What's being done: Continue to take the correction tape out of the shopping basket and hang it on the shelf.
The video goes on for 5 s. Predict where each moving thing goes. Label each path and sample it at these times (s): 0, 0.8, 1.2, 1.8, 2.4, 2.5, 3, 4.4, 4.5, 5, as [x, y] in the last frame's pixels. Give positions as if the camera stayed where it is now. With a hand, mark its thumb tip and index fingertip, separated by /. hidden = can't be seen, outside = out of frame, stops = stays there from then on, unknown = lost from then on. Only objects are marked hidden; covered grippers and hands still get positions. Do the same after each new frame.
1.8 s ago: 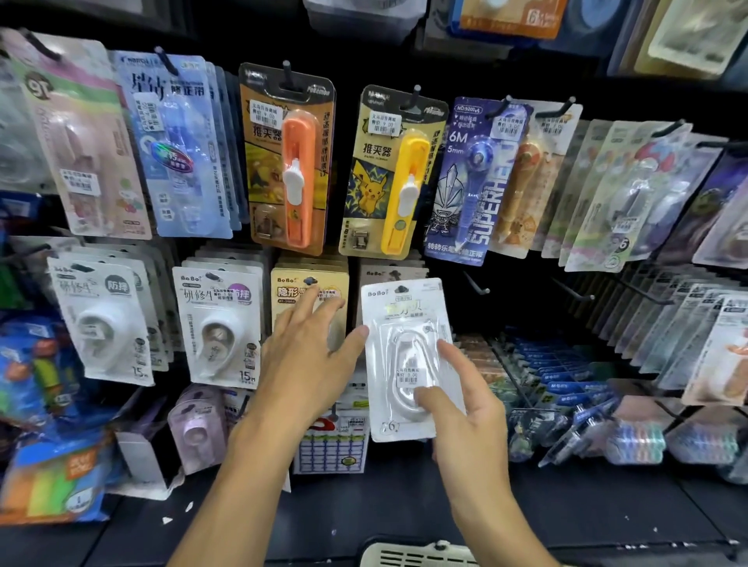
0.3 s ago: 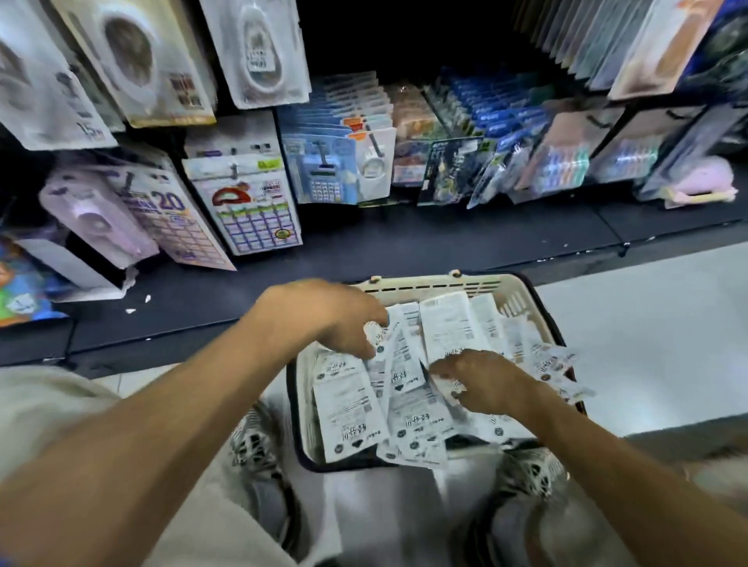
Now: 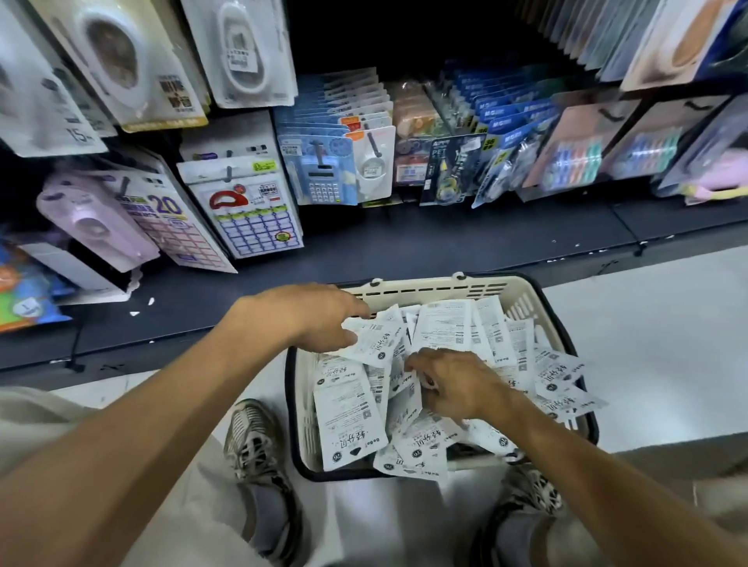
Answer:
bunch of white correction tape packs: [374, 341] [336, 350] [354, 249] [315, 253] [258, 274] [247, 264] [287, 287] [272, 284] [272, 277] [122, 52]
white correction tape pack: hidden hidden [332, 412] [332, 412] [310, 349] [321, 290] [267, 290] hidden hidden hidden
white correction tape pack: hidden hidden hidden hidden hidden [341, 385] [341, 385] [353, 387] [350, 392] [360, 167]
white correction tape pack: hidden hidden hidden hidden hidden hidden hidden [281, 295] [283, 287] [154, 79]
left hand: [355, 339]/[372, 314] [293, 370]/[306, 342] [346, 284]/[340, 264] [326, 297]/[339, 268] [262, 306]/[261, 272] [254, 299]/[250, 267] [305, 289]/[297, 268] [288, 278]/[283, 260] [288, 272]/[282, 255] [160, 43]/outside
right hand: [426, 396]/[403, 372] [363, 332]/[364, 332] [391, 264]/[383, 261] [385, 214]/[347, 222] [346, 356]/[342, 360] [356, 302]/[354, 313] [342, 289]/[334, 291] [387, 369]/[352, 353] [371, 355]/[357, 348] [392, 137]/[378, 173]

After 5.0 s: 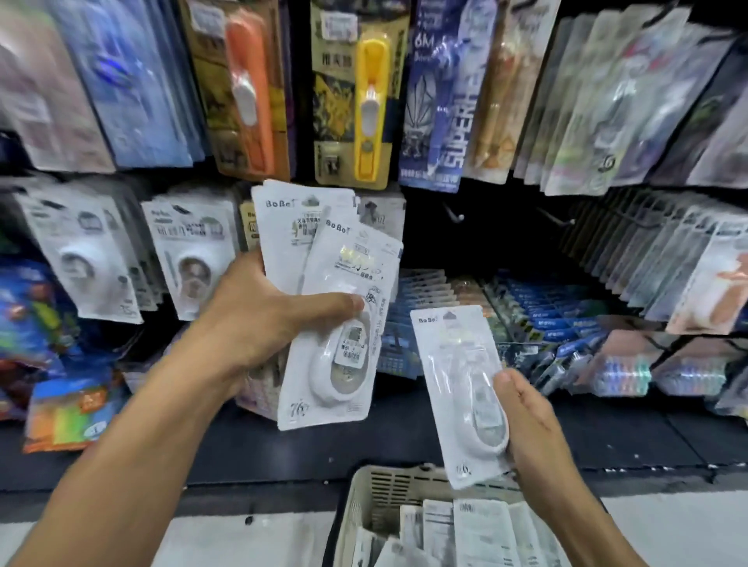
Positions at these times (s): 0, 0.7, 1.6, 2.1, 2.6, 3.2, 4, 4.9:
bunch of white correction tape packs: [327, 310] [245, 272] [286, 275] [268, 259] [299, 267] [260, 252] [335, 279] [407, 262]
white correction tape pack: [465, 394] [376, 282] [368, 205] hidden hidden hidden hidden hidden
white correction tape pack: [341, 327] [263, 281] [323, 281] [377, 267] hidden hidden hidden hidden
white correction tape pack: hidden hidden hidden [274, 267] [383, 256] [380, 280] hidden hidden
white correction tape pack: hidden hidden hidden hidden [314, 285] [276, 269] [395, 266] [365, 271]
left hand: [352, 307]/[340, 275] [263, 257]/[256, 228] [303, 235]/[304, 230] [281, 233]/[274, 220] [309, 253]/[300, 232] [276, 239]/[261, 213] [364, 255]/[355, 231] [401, 237]/[407, 222]
right hand: [487, 365]/[469, 387] [425, 261]/[424, 301] [335, 273]/[356, 248] [386, 256]/[387, 240] [382, 267]/[405, 243] [372, 286]/[386, 252] [406, 285]/[438, 247] [426, 296]/[457, 245]

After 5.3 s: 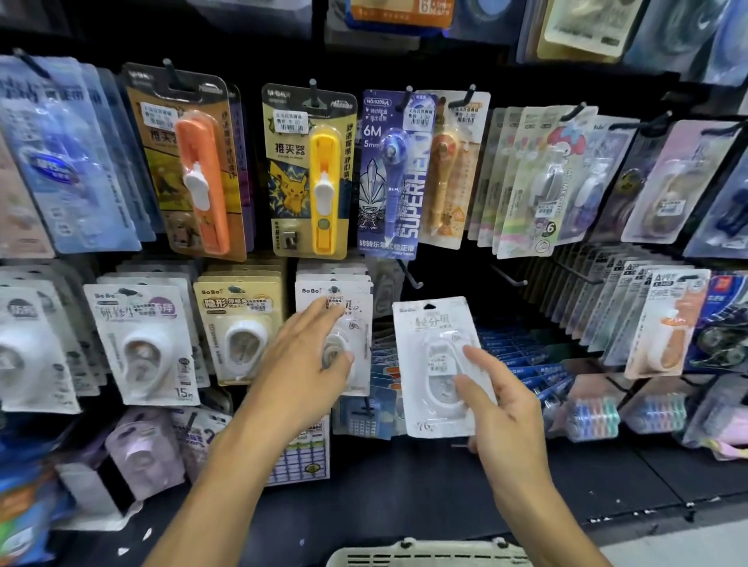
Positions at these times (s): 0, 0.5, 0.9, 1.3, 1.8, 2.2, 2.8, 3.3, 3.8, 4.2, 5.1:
white correction tape pack: [442, 367] [436, 345] [422, 336] [418, 360] [418, 360] [418, 360] [418, 360] [418, 360] [418, 360] [418, 360] hidden
bunch of white correction tape packs: hidden hidden hidden hidden outside [453, 560] outside outside outside outside [334, 420]
white correction tape pack: hidden hidden hidden hidden hidden hidden hidden outside outside [467, 536] [438, 354]
white correction tape pack: hidden hidden hidden hidden hidden hidden hidden outside outside outside [336, 436]
left hand: [348, 345]/[343, 294] [348, 357]/[343, 299] [345, 361]/[338, 300] [392, 542]/[412, 496] outside outside/[438, 564] outside outside outside outside/[368, 559] [364, 392]/[322, 333]
right hand: [453, 373]/[458, 339] [452, 357]/[448, 335] [427, 364]/[436, 321] outside outside outside outside outside outside [487, 536]/[477, 549] [473, 340]/[472, 377]

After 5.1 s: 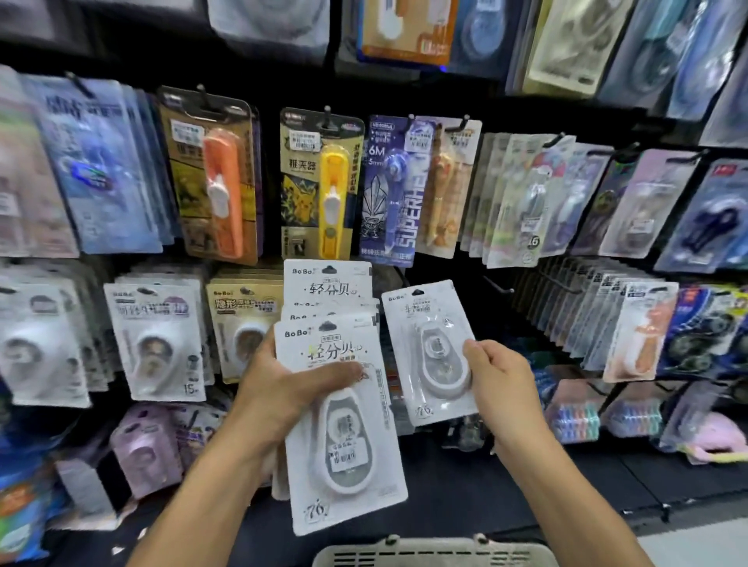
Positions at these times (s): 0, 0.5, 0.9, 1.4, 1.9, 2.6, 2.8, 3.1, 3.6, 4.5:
bunch of white correction tape packs: [339, 409] [348, 398] [352, 392] [317, 379] [338, 372] [354, 352] [345, 341] [332, 329] hidden hidden
white correction tape pack: [432, 352] [404, 318] [404, 318] [404, 318] hidden hidden hidden hidden hidden hidden
white correction tape pack: [340, 423] [353, 409] [367, 401] [431, 350] hidden hidden hidden hidden hidden hidden
white correction tape pack: hidden hidden hidden [319, 387] [397, 345] hidden hidden hidden hidden hidden
white correction tape pack: hidden hidden hidden hidden [338, 377] [361, 363] [417, 336] [421, 337] hidden hidden
white correction tape pack: hidden hidden hidden hidden hidden hidden [344, 342] [330, 330] [404, 344] [423, 340]
left hand: [367, 383]/[328, 331] [368, 367]/[332, 327] [378, 362]/[350, 329] [346, 358]/[323, 318] [375, 363]/[353, 325] [373, 338]/[353, 315] [354, 330]/[346, 314] [335, 322]/[330, 308] [373, 345]/[361, 315] [373, 377]/[353, 321]
right hand: [464, 341]/[462, 375] [418, 369]/[433, 356] [381, 426]/[396, 378] [440, 351]/[447, 337] [394, 371]/[403, 356] [372, 403]/[386, 355] [426, 370]/[425, 361] [439, 351]/[443, 333] [415, 360]/[435, 321] [436, 345]/[435, 328]

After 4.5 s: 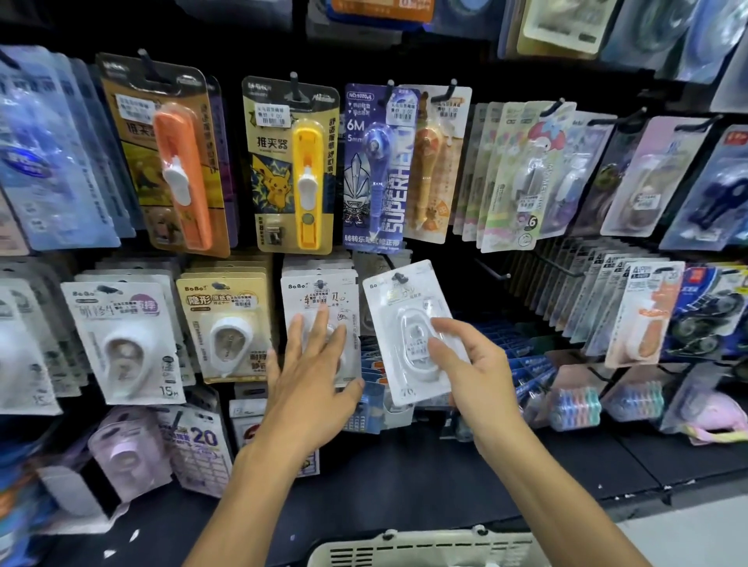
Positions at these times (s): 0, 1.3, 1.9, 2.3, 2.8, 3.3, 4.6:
white correction tape pack: [415, 332] [384, 325] [384, 325] [384, 325] [384, 325] hidden hidden
left hand: [361, 374]/[340, 314] outside outside [454, 558]/outside outside outside outside
right hand: [428, 338]/[426, 320] outside outside outside outside outside outside

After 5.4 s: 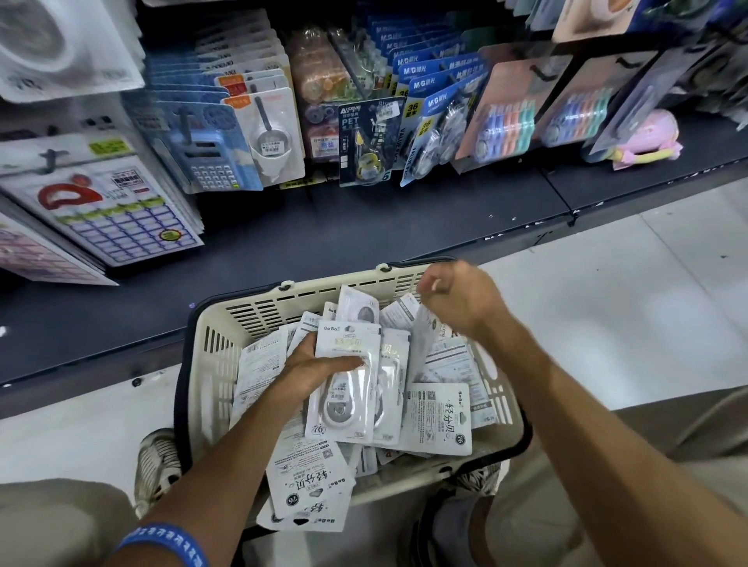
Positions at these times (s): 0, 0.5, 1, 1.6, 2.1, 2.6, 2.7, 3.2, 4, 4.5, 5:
bunch of white correction tape packs: [351, 376] [341, 378] [357, 387] [355, 392] [343, 341] [347, 369] [350, 366] [311, 346] [279, 374] [266, 339] outside
white correction tape pack: [421, 339] [386, 383] [376, 403] [359, 405] [350, 358] [353, 385] [358, 380] [321, 357] [289, 386] [277, 354] outside
white correction tape pack: hidden hidden hidden hidden hidden hidden hidden [390, 336] [350, 345] [375, 287] outside
left hand: [363, 364]/[344, 335] [343, 323]/[343, 333] [376, 380]/[346, 343] [376, 391]/[331, 328] [358, 379]/[332, 322] [361, 378]/[344, 342] [358, 362]/[345, 334] [314, 341]/[301, 314] [289, 368]/[266, 330] [259, 338]/[252, 285] outside
right hand: [432, 292]/[419, 292] [402, 333]/[403, 328] [377, 378]/[400, 342] [354, 353]/[373, 336] [344, 326]/[370, 284] [352, 361]/[351, 332] [352, 344]/[349, 321] [442, 400]/[433, 355] [351, 351]/[370, 324] [391, 300]/[387, 271] outside

